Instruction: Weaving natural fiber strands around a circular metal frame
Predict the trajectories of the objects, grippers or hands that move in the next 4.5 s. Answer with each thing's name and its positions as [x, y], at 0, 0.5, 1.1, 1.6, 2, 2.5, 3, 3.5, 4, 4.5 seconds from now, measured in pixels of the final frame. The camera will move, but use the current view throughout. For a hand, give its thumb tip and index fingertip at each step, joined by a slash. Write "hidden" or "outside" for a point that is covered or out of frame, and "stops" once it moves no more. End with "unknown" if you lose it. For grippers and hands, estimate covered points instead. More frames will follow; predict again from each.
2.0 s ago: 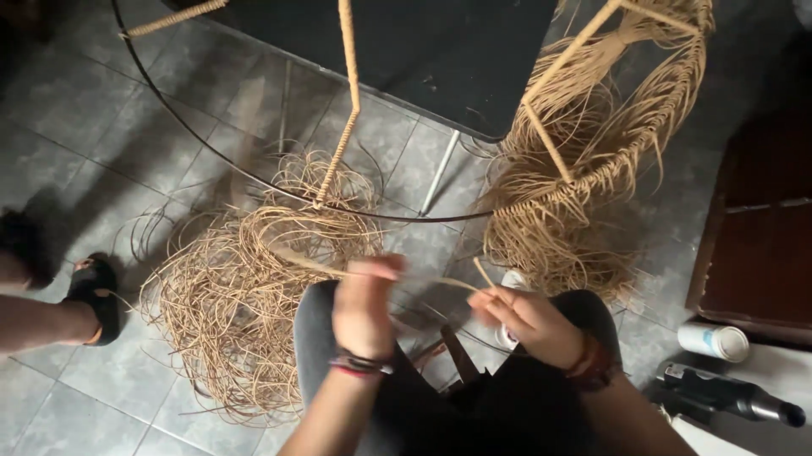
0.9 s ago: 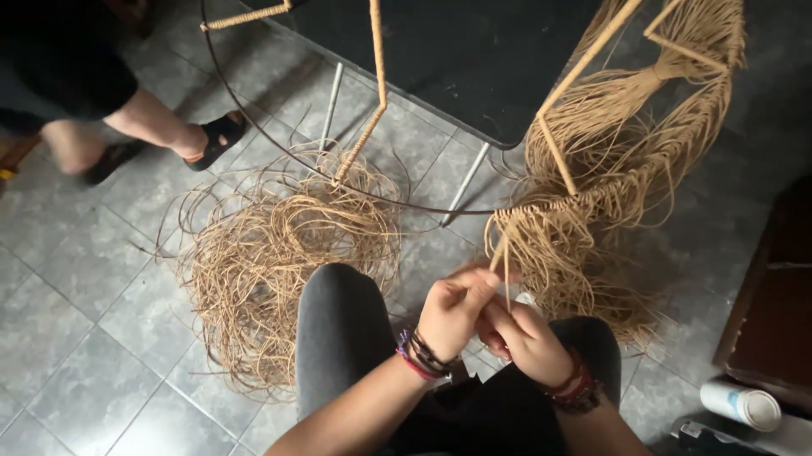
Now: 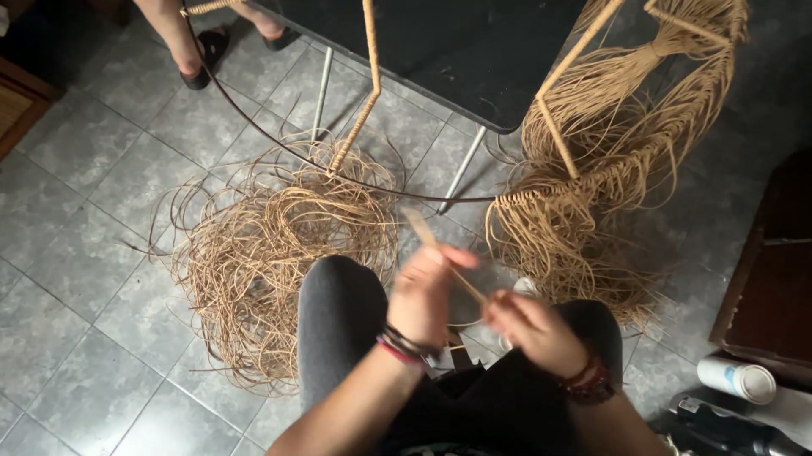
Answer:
long tan fiber strand: [467, 284] [504, 312] [464, 298] [413, 274] [437, 289] [482, 295] [441, 262] [396, 312] [455, 271] [434, 238]
left hand: [440, 255]/[463, 264] [493, 327]/[496, 295] [427, 317]/[416, 260] [378, 301]/[385, 301] [359, 328]/[363, 318] [479, 305]/[479, 266] [348, 247]/[345, 245] [475, 317]/[460, 267] [441, 278]/[428, 283] [428, 230]/[426, 218]
right hand: [495, 313]/[490, 324] [505, 311]/[500, 312] [519, 300]/[516, 299] [553, 278]/[528, 239] [474, 304]/[468, 294] [489, 309]/[484, 306] [545, 290]/[557, 304] [501, 309]/[491, 311] [474, 277]/[469, 285] [477, 224]/[469, 225]

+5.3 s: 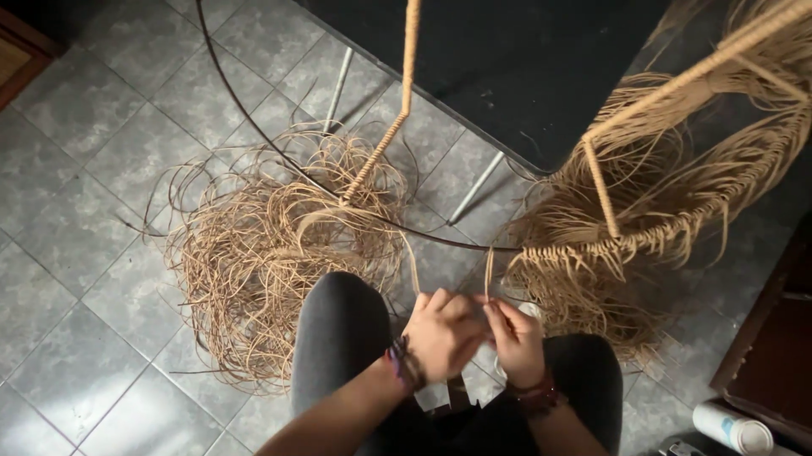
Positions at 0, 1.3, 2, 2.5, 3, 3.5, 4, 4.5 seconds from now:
long tan fiber strand: [487, 281] [480, 272] [482, 274] [483, 270] [490, 279] [479, 271] [484, 246] [475, 253]
left hand: [483, 330]/[477, 323] [498, 307]/[498, 327] [461, 386]/[465, 378] [471, 347]/[476, 346] [483, 331]/[463, 319] [480, 264]/[474, 263] [486, 207]/[477, 209] [474, 186]/[470, 194]
right hand: [495, 306]/[478, 298] [493, 287]/[487, 281] [493, 282]/[489, 282] [495, 279]/[490, 277] [501, 285]/[489, 278] [487, 288]/[486, 283] [492, 275]/[480, 283] [483, 310]/[473, 313]

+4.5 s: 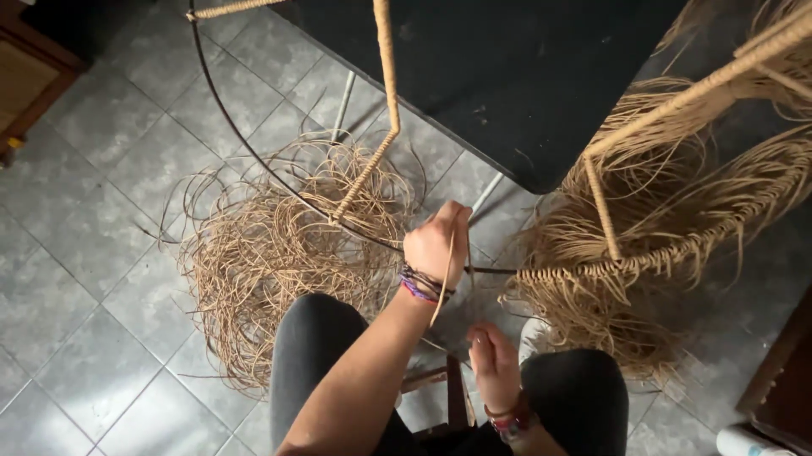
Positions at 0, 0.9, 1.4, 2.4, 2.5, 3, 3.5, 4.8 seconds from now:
circular metal frame with woven fibers: [617, 262] [614, 272] [610, 268] [594, 273] stops
long tan fiber strand: [471, 279] [499, 293] [510, 293] hidden hidden hidden hidden hidden
long tan fiber strand: hidden hidden hidden hidden [296, 304] [268, 277] [311, 319] [323, 307]
left hand: [467, 212]/[463, 219] [496, 284]/[500, 281] [502, 287]/[510, 286] [295, 295]/[286, 295] [296, 298]/[290, 301] [259, 351]/[263, 348] [251, 274]/[251, 274] [397, 363]/[408, 371]
right hand: [480, 336]/[470, 339] [477, 336]/[475, 345] [621, 359]/[619, 344] [301, 322]/[285, 306] [302, 320]/[287, 305] [280, 284]/[272, 284] [371, 348]/[357, 354] [339, 324]/[339, 296]

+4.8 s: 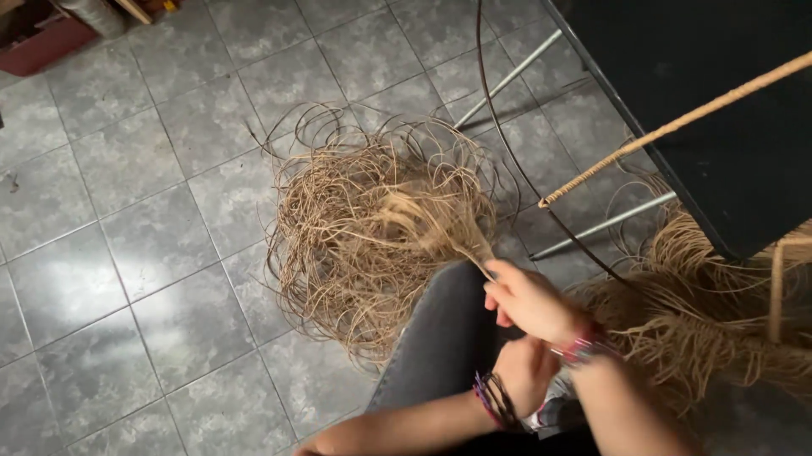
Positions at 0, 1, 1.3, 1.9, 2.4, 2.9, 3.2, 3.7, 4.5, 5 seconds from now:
long tan fiber strand: [482, 266] [529, 275] [558, 292] [612, 341] [608, 374] [604, 396] [599, 352] [604, 360] [525, 341] [599, 350]
left hand: [549, 342]/[553, 353] [573, 347]/[583, 334] [585, 292]/[604, 305] [659, 375]/[677, 372] [638, 340]/[636, 370] [611, 406]/[626, 377] [492, 303]/[488, 286] [495, 321]/[492, 306] [601, 382]/[604, 354] [564, 323]/[545, 319]
right hand: [494, 286]/[491, 263] [567, 297]/[547, 292] [595, 363]/[588, 366] [627, 403]/[610, 415] [610, 413]/[593, 424] [615, 403]/[613, 410] [705, 445]/outside [684, 434]/[677, 430] [585, 394]/[578, 376] [642, 398]/[638, 395]

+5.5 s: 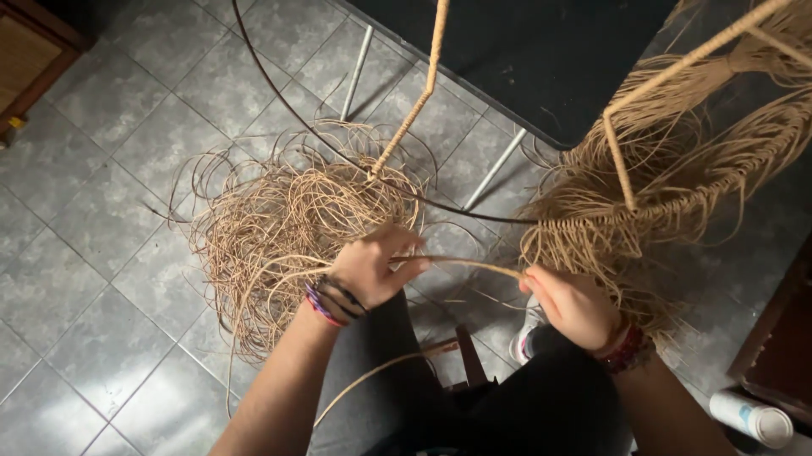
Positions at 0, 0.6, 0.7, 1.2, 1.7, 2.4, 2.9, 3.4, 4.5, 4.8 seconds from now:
long tan fiber strand: [463, 262] [459, 198] [459, 202] [499, 237] [507, 249] [498, 254] [502, 248] [498, 256] [500, 246] [495, 255]
left hand: [431, 262]/[424, 243] [470, 246]/[470, 199] [476, 239]/[471, 205] [510, 278]/[508, 262] [514, 223]/[506, 204] [493, 301]/[497, 280] [507, 298]/[515, 310] [503, 352]/[486, 361] [504, 297]/[509, 281] [503, 269]/[492, 253]
right hand: [524, 283]/[519, 283] [490, 209]/[494, 208] [489, 213]/[494, 208] [508, 281]/[502, 269] [515, 250]/[511, 242] [502, 256]/[503, 254] [512, 253]/[511, 255] [506, 254]/[507, 262] stops

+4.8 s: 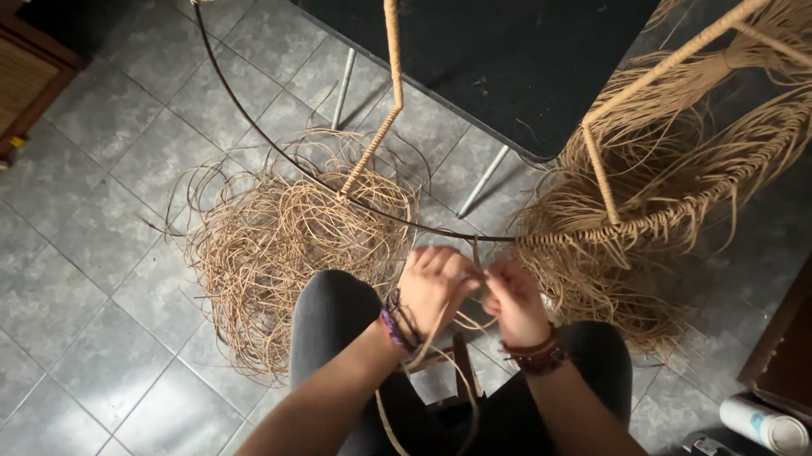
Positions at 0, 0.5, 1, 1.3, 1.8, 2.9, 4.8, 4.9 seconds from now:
circular metal frame with woven fibers: [615, 227] [615, 228] [615, 226] [613, 225] [616, 230] [613, 228] [450, 191] [450, 191]
long tan fiber strand: [475, 272] [479, 254] [475, 251] [474, 250] [475, 274] [516, 261] hidden hidden
long tan fiber strand: hidden hidden hidden hidden hidden hidden [280, 292] [309, 292]
left hand: [482, 288]/[472, 271] [471, 208]/[463, 210] [456, 179]/[456, 201] [455, 174]/[453, 195] [457, 305]/[453, 293] [529, 263]/[540, 267] [276, 298]/[287, 291] [284, 290]/[299, 294]
right hand: [490, 268]/[489, 279] [491, 274]/[488, 268] [486, 284]/[487, 292] [487, 287]/[487, 290] [480, 289]/[473, 296] [628, 301]/[661, 285] [312, 230]/[306, 235] [310, 252]/[305, 269]

